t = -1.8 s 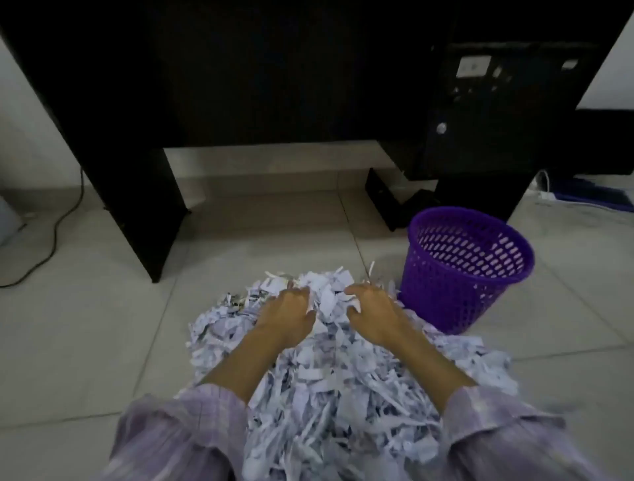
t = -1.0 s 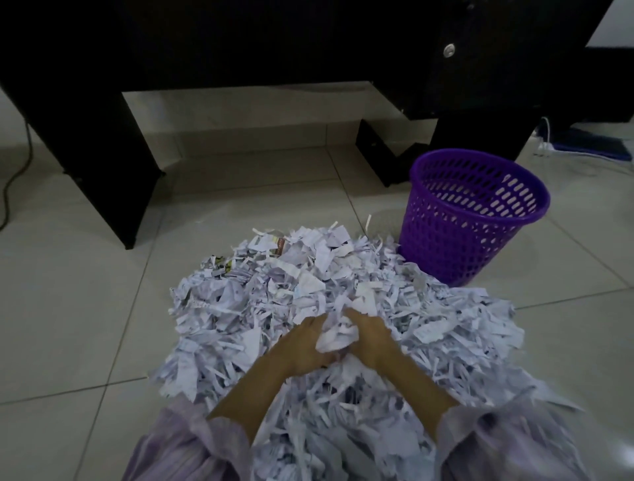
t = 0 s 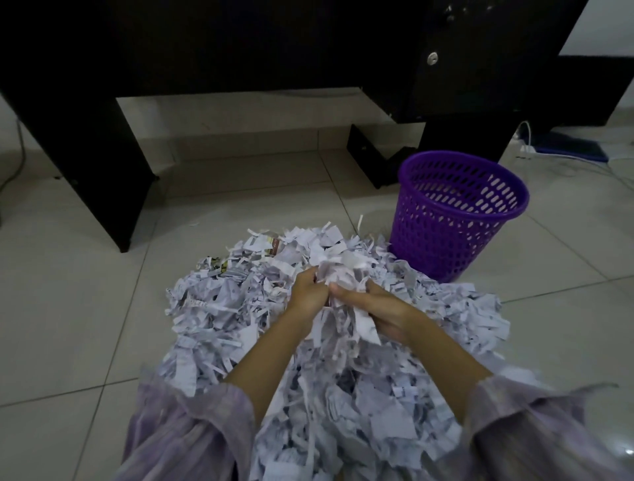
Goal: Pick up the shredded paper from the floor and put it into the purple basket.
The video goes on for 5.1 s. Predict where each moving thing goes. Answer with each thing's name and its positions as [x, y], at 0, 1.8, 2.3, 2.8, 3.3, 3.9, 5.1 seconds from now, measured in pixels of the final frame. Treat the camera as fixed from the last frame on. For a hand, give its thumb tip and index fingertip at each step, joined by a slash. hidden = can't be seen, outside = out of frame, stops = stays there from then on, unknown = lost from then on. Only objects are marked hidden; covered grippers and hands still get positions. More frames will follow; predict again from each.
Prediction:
bunch of shredded paper: [344, 286] [359, 263] [388, 244] [392, 254] [426, 211] [472, 147] [440, 231]
left hand: [324, 289]/[336, 276] [329, 273]/[338, 269] [378, 295]/[343, 266] [361, 280]/[359, 275] [410, 210]/[401, 215] [447, 188]/[435, 180] [446, 196]/[444, 201]
right hand: [326, 291]/[343, 277] [336, 281]/[337, 285] unknown

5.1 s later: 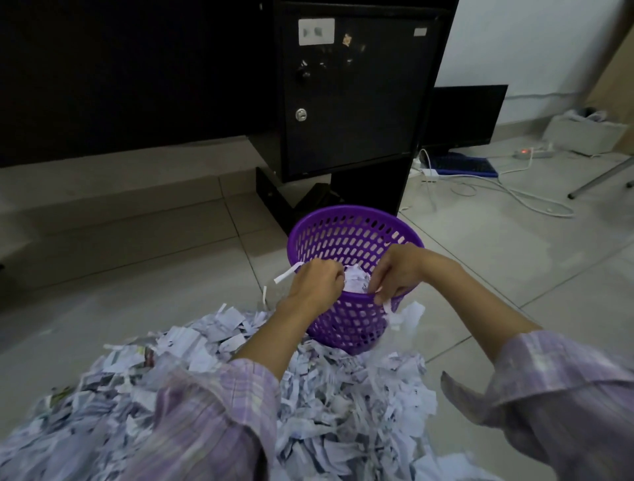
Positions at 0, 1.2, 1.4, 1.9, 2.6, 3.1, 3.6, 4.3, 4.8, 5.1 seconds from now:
bunch of shredded paper: hidden hidden hidden hidden outside [264, 452] [239, 448] [277, 419] [343, 384] [355, 370]
left hand: [338, 272]/[339, 275] [337, 263]/[330, 277] [332, 269]/[330, 274] [278, 343]/[281, 343] outside/[244, 472] [252, 477]/[237, 439] [190, 428]/[182, 423] [262, 468]/[242, 401] [218, 477]/outside outside/[193, 414]
right hand: [374, 299]/[369, 291] [367, 251]/[365, 250] [371, 248]/[365, 254] [340, 328]/[331, 330] outside outside/[258, 448] outside/[315, 424] [286, 413]/[282, 413] [341, 384]/[338, 367] [346, 382]/[344, 368]

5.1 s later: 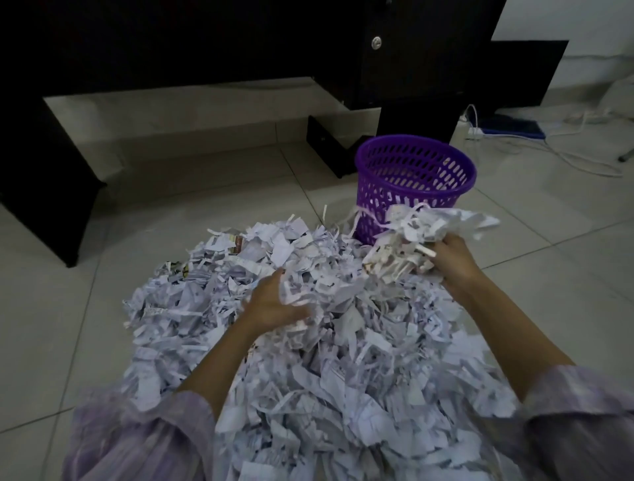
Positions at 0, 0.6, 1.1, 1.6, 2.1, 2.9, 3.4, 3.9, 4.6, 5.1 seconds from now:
bunch of shredded paper: [416, 238] [368, 264] [363, 265] [392, 240] [437, 115] [406, 187] stops
bunch of shredded paper: hidden hidden hidden hidden hidden hidden hidden [357, 336] [358, 314] [354, 301]
left hand: [318, 307]/[286, 268] [380, 253]/[365, 251] [358, 258]/[335, 244] [369, 222]/[373, 232] [396, 169]/[388, 164] [394, 179]/[385, 181] [356, 212]/[353, 219] [334, 342]/[343, 311] [343, 316]/[354, 296] [337, 299]/[335, 275]
right hand: [410, 243]/[406, 238] [362, 286]/[356, 276] [366, 272]/[359, 259] [382, 232]/[379, 231] [445, 107]/[449, 100] [410, 178]/[403, 183] [398, 208]/[389, 213] [342, 364]/[372, 327] [351, 306]/[350, 308] [341, 338]/[347, 314]

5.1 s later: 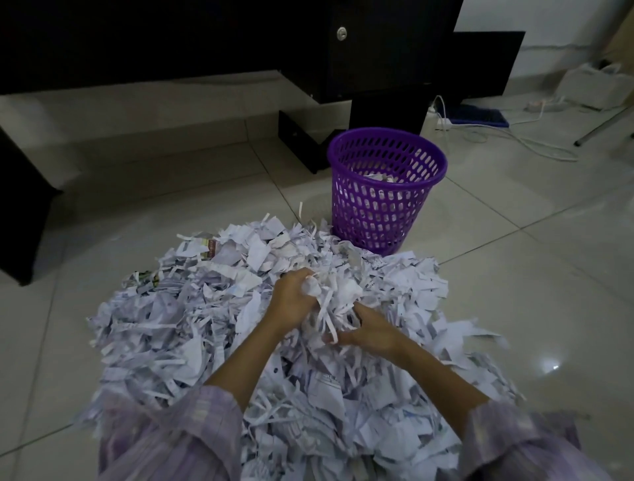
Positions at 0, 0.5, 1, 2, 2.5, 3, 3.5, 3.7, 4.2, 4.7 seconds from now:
bunch of shredded paper: [334, 300] [318, 285] [308, 283] [360, 277] [355, 275] [348, 277] [383, 238] [395, 208] [423, 201] [435, 206]
left hand: [317, 298]/[314, 274] [285, 273]/[282, 261] [265, 271]/[259, 261] [356, 287]/[346, 239] [351, 263]/[356, 271] [343, 281]/[340, 277] [372, 246]/[352, 226] [409, 277]/[373, 227] [347, 305]/[351, 305] [279, 284]/[278, 281]
right hand: [323, 339]/[328, 313] [364, 317]/[388, 327] [378, 328]/[398, 316] [346, 275]/[342, 278] [340, 266]/[356, 275] [349, 261]/[332, 281] [374, 243]/[369, 244] [383, 212]/[378, 211] [411, 203]/[413, 204] [428, 206]/[430, 208]

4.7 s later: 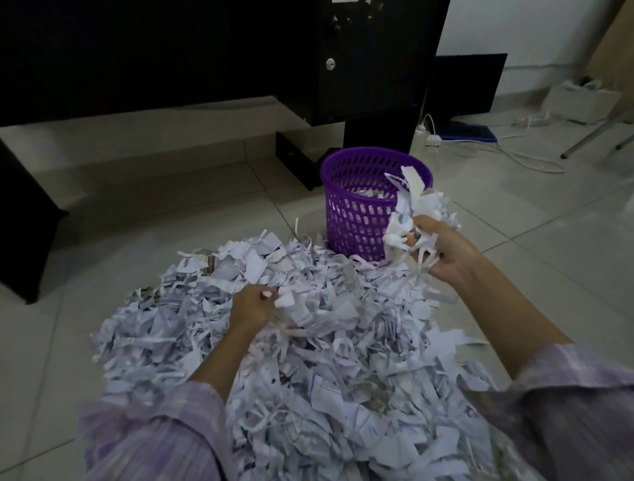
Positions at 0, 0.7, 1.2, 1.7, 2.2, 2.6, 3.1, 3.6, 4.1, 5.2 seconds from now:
bunch of shredded paper: [417, 220] [398, 226] [360, 255] [366, 245] [392, 141] [377, 141] [366, 198] [367, 192] stops
left hand: [275, 296]/[274, 294] [329, 270]/[331, 273] [340, 254]/[352, 256] [329, 250]/[332, 245] [326, 165]/[306, 159] [366, 190]/[350, 187] [363, 193]/[353, 192] [360, 183]/[352, 183] [330, 190]/[327, 192] [294, 325]/[283, 304]
right hand: [411, 220]/[412, 222] [387, 234]/[385, 238] [346, 255]/[348, 259] [348, 247]/[369, 245] [369, 136]/[390, 144] [365, 144]/[386, 148] [366, 207]/[377, 203] [364, 192]/[383, 178] [376, 165]/[388, 170] [307, 330]/[306, 325]

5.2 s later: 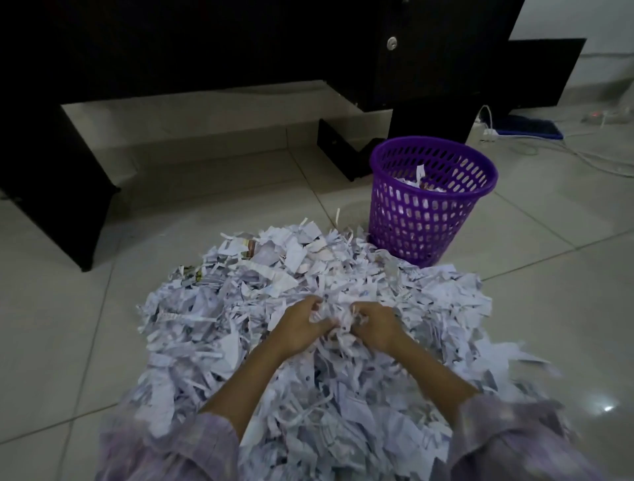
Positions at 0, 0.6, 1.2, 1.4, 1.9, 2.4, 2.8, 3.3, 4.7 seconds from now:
bunch of shredded paper: [339, 315] [323, 281] [280, 281] [282, 288] [303, 281] [301, 277] [325, 286] [337, 301] [354, 272]
left hand: [336, 320]/[324, 297] [332, 302]/[314, 272] [284, 305]/[268, 280] [280, 312]/[267, 291] [333, 295]/[316, 292] [300, 307]/[294, 297] [318, 308]/[312, 272] [340, 328]/[321, 273] [316, 248]/[319, 250]
right hand: [346, 326]/[345, 320] [326, 277]/[330, 280] [304, 366]/[317, 318] [325, 339]/[316, 332] [326, 308]/[317, 312] [313, 262]/[318, 252] [319, 278]/[312, 297] [327, 291]/[319, 294] [355, 253]/[366, 254]

